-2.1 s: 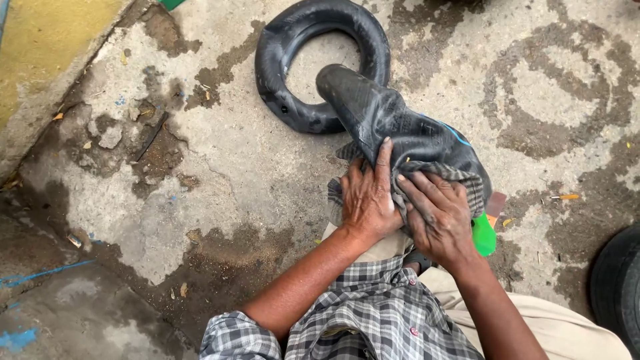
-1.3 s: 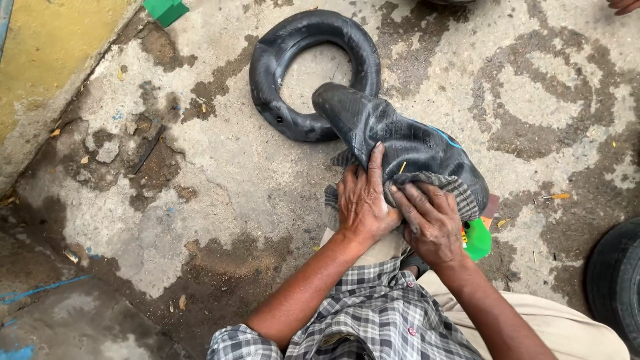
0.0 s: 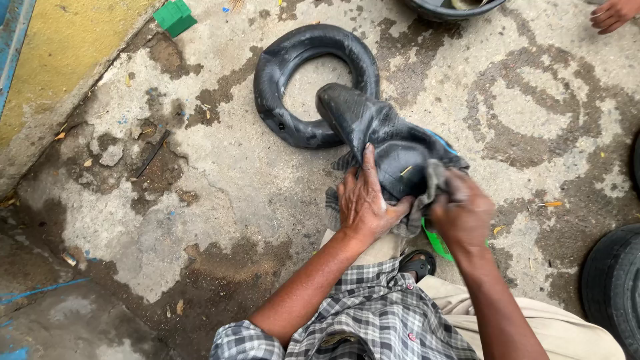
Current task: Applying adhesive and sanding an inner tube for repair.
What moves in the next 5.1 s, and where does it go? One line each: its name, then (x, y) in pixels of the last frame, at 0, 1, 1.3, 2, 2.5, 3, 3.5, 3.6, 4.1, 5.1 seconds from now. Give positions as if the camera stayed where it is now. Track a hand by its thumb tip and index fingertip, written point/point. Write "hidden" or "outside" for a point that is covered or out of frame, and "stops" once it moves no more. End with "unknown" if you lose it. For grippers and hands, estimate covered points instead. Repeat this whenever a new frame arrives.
grey striped cloth: (430, 192) (413, 173) (422, 201) (415, 167) (421, 181) (421, 212) (434, 194) (433, 187) (420, 197) (420, 189)
left hand: (409, 203)/(362, 144) (404, 198)/(360, 141) (407, 203)/(360, 142) (406, 203)/(360, 144) (406, 207)/(360, 146) (404, 206)/(361, 143) (398, 210)/(360, 146) (396, 211)/(361, 145) (399, 210)/(362, 145) (397, 203)/(359, 141)
right hand: (445, 184)/(442, 164) (412, 177)/(416, 150) (434, 205)/(428, 185) (412, 186)/(400, 157) (422, 178)/(409, 162) (427, 217)/(425, 195) (393, 202)/(377, 169) (397, 210)/(382, 177) (419, 216)/(406, 200) (402, 195)/(390, 169)

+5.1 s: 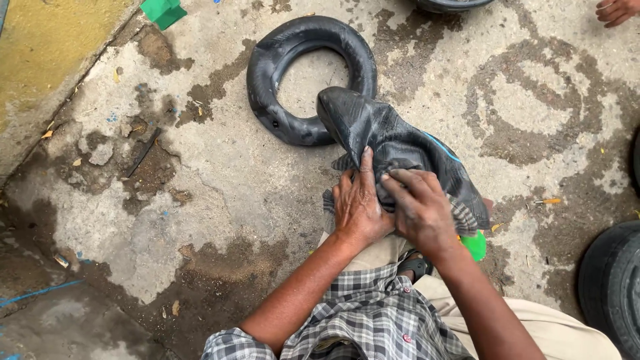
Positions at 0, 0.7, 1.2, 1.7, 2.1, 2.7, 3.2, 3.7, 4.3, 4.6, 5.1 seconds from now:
deflated black inner tube with blue stripe: (400, 147) (402, 161) (404, 155) (398, 153) (402, 157) (402, 155) (407, 155) (400, 151) (403, 149) (401, 153) (406, 152)
grey striped cloth: (425, 198) (404, 198) (436, 198) (428, 208) (413, 208) (403, 202) (400, 183) (437, 203) (395, 186) (413, 203) (411, 186)
left hand: (401, 210)/(363, 147) (407, 220)/(367, 153) (406, 220)/(366, 153) (407, 215)/(363, 149) (404, 219)/(361, 151) (400, 212)/(363, 148) (403, 215)/(361, 149) (407, 212)/(362, 147) (403, 222)/(376, 154) (409, 216)/(367, 148) (403, 213)/(363, 147)
right hand: (406, 204)/(395, 177) (416, 223)/(399, 193) (409, 202)/(391, 173) (447, 210)/(445, 191) (428, 222)/(405, 201) (420, 231)/(399, 201) (413, 200)/(400, 172) (454, 197)/(446, 193) (409, 216)/(392, 187) (430, 222)/(420, 198) (420, 212)/(408, 185)

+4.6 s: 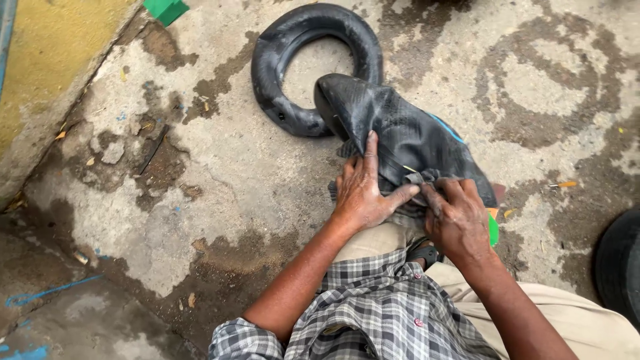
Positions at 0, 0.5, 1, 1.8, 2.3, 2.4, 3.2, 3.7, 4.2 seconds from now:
deflated black inner tube with blue stripe: (405, 138) (411, 137) (410, 141) (409, 146) (392, 127) (385, 129) (378, 145) (374, 145) (370, 150)
grey striped cloth: (420, 190) (417, 173) (428, 189) (377, 214) stops
small matchstick: (409, 169) (409, 169) (409, 169) (409, 169) (409, 169) (409, 169) (409, 169) (409, 169) (440, 166)
left hand: (415, 202)/(370, 135) (409, 199)/(366, 134) (408, 202)/(366, 134) (405, 212)/(366, 134) (322, 192)/(310, 182) (333, 183)/(325, 174) (370, 162)/(377, 164) (376, 163)/(387, 160) (371, 164)/(383, 162)
right hand: (437, 208)/(426, 183) (426, 198)/(413, 171) (437, 210)/(421, 180) (460, 225)/(456, 215) (411, 174)/(438, 119) (410, 173)/(434, 109) (412, 124)/(412, 117) (415, 155)/(424, 134) (450, 169)/(451, 171)

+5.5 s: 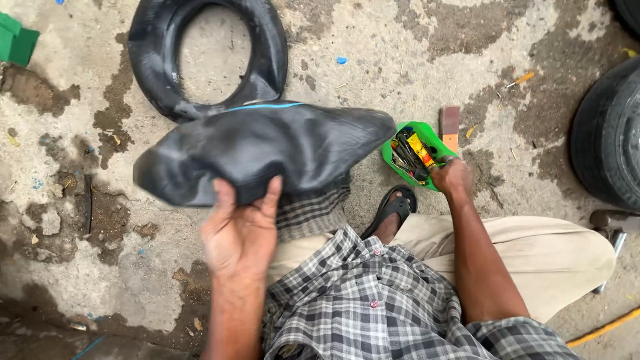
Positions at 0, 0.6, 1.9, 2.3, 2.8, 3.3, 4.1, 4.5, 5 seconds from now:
deflated black inner tube with blue stripe: (262, 150) (280, 145) (261, 158) (259, 159) (256, 170) (260, 185) (251, 186) (251, 188) (253, 181)
sanding block with orange handle: (450, 131) (439, 125) (341, 239) (235, 285) (239, 200) (294, 195) (240, 198) (259, 195) (266, 204)
left hand: (223, 184)/(226, 170) (241, 197)/(252, 179) (252, 177)/(263, 163) (271, 179)/(283, 165) (284, 183)/(282, 169) (287, 190)/(280, 177) (282, 196)/(278, 178) (280, 197)/(278, 181) (273, 191)/(281, 181)
right hand: (437, 166)/(442, 159) (428, 142)/(448, 144) (373, 221)/(390, 165) (314, 228)/(314, 191) (311, 187)/(313, 145) (328, 178)/(339, 135) (298, 181)/(294, 138) (307, 170)/(311, 129) (317, 173)/(322, 131)

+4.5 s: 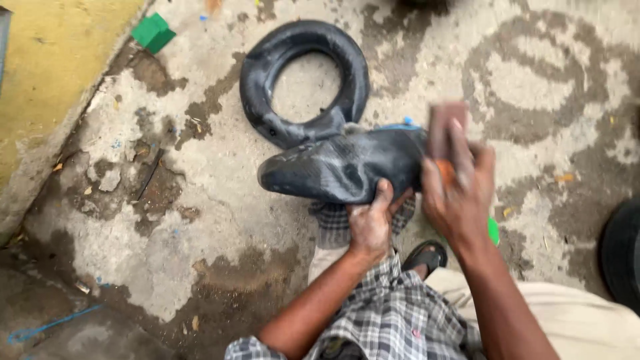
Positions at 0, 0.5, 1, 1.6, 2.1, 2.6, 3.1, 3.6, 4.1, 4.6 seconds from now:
deflated black inner tube with blue stripe: (362, 164) (368, 158) (378, 155) (390, 150) (375, 156) (363, 149) (378, 161) (383, 147) (379, 141) (374, 156)
sanding block with orange handle: (446, 143) (449, 152) (433, 174) (425, 206) (412, 176) (408, 128) (449, 156) (418, 197) (422, 149) (439, 161)
left hand: (386, 181)/(387, 167) (383, 172)/(390, 168) (396, 194)/(395, 188) (402, 195)/(401, 184) (395, 195)/(395, 191) (389, 190)/(389, 187) (388, 187)/(387, 173) (397, 190)/(399, 190) (401, 192)/(401, 192) (398, 197)/(400, 189)
right hand: (428, 164)/(457, 128) (439, 167)/(462, 134) (428, 198)/(445, 161) (420, 223)/(438, 188) (409, 198)/(420, 163) (406, 165)/(421, 128) (436, 164)/(453, 131) (412, 207)/(429, 171) (418, 175)/(435, 142) (423, 187)/(441, 154)

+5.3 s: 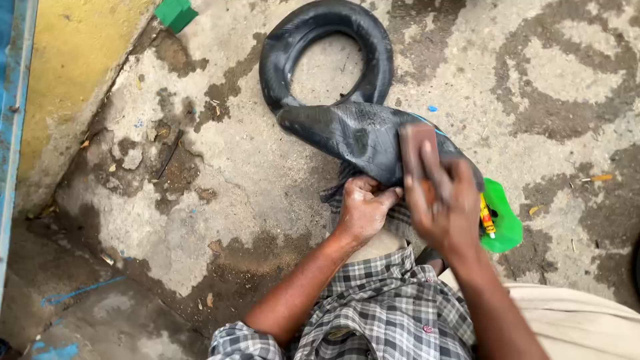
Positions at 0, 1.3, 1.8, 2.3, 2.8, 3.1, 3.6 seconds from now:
deflated black inner tube with blue stripe: (378, 143) (371, 145) (376, 146) (384, 164) (386, 153) (365, 159) (384, 142)
sanding block with orange handle: (421, 162) (427, 147) (439, 174) (453, 192) (419, 202) (457, 154) (438, 190)
left hand: (401, 193)/(403, 191) (400, 194)/(398, 197) (386, 177)/(386, 172) (387, 200)/(387, 188) (371, 170)/(396, 166) (379, 174)/(397, 167) (391, 166)/(402, 162)
right hand: (411, 185)/(427, 150) (419, 167)/(436, 135) (436, 192)/(451, 159) (451, 205)/(466, 171) (412, 224)/(432, 186) (436, 177)/(461, 141) (420, 205)/(440, 170)

